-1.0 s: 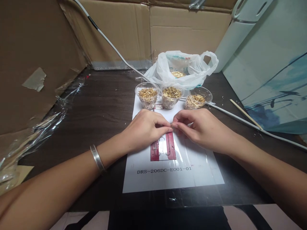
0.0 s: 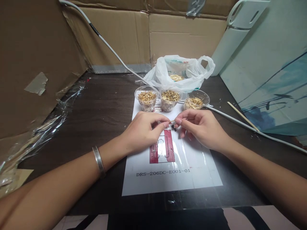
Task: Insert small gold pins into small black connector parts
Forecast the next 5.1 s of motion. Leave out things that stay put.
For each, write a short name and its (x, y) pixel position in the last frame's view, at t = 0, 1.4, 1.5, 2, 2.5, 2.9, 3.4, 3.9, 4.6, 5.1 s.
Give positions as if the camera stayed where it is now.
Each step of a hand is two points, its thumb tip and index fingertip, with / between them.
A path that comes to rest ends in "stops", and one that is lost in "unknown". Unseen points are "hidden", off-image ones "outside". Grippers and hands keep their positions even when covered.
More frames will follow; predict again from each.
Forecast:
small gold pin: (172, 121) (184, 70) (178, 69) hidden hidden hidden hidden hidden hidden hidden
small gold pin: hidden hidden hidden hidden hidden hidden (154, 88) hidden hidden (169, 127)
small gold pin: hidden hidden hidden hidden hidden hidden hidden hidden (164, 94) (169, 123)
left hand: (168, 124)/(171, 128) (169, 127)/(171, 125) (168, 126)/(171, 126) (169, 126)/(171, 129) (169, 125)/(172, 128) (167, 126)/(168, 130) (166, 120)/(168, 120) (163, 120)/(169, 115) (167, 122)/(168, 123) (168, 131)/(169, 133)
right hand: (175, 120)/(175, 125) (188, 71)/(185, 75) (182, 70)/(180, 73) (180, 76)/(177, 77) (166, 76)/(163, 77) (146, 96)/(144, 99) (154, 90)/(153, 95) (168, 116)/(165, 124) (169, 93)/(166, 96) (167, 122)/(168, 126)

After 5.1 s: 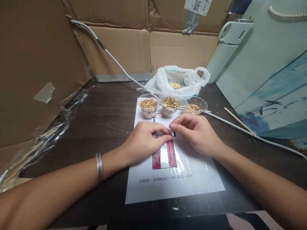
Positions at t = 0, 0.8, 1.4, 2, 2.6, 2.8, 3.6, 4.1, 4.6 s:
right hand: (169, 128)/(169, 131) (166, 136)/(168, 138) (167, 136)/(169, 139) (168, 134)/(169, 138) (177, 133)/(173, 132) (176, 133)/(174, 135) (170, 133)/(169, 135) stops

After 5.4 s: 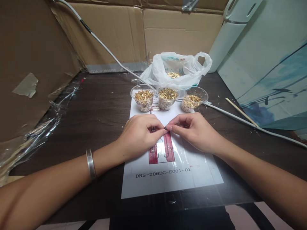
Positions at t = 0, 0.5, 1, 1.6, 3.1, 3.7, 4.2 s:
right hand: (166, 128)/(166, 131) (167, 129)/(168, 132) (168, 130)/(168, 132) (167, 129)/(169, 131) (170, 128)/(168, 131) (172, 126)/(170, 131) (170, 130)/(168, 132)

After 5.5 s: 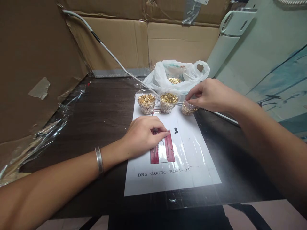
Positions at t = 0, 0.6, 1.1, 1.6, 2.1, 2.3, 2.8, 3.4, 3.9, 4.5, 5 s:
small gold pin: hidden (167, 126) (169, 128) (169, 132) (170, 131) hidden hidden hidden hidden hidden hidden
right hand: (190, 103)/(187, 105) (170, 126)/(168, 130) (174, 130)/(165, 126) (173, 132)/(168, 135) (172, 131)/(169, 134) (170, 131)/(170, 133) (173, 129)/(166, 132) (172, 130)/(170, 133) (170, 129)/(170, 132) (171, 129)/(171, 132) (173, 128)/(173, 131)

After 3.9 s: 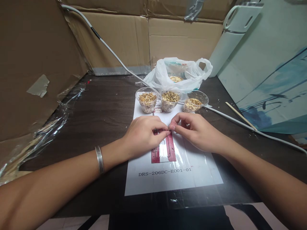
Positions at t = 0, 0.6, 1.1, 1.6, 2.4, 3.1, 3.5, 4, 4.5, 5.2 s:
small black connector part: (177, 132) (177, 132) (177, 132) (177, 132) (177, 132) (176, 130) (174, 127) (172, 127) stops
right hand: (171, 128)/(172, 131) (173, 128)/(172, 131) (174, 127)/(174, 130) (175, 126)/(175, 129) (173, 127)/(173, 132) (183, 132)/(179, 133) (178, 127)/(175, 131) (176, 128)/(175, 130) (176, 127)/(173, 131) (172, 126)/(172, 131)

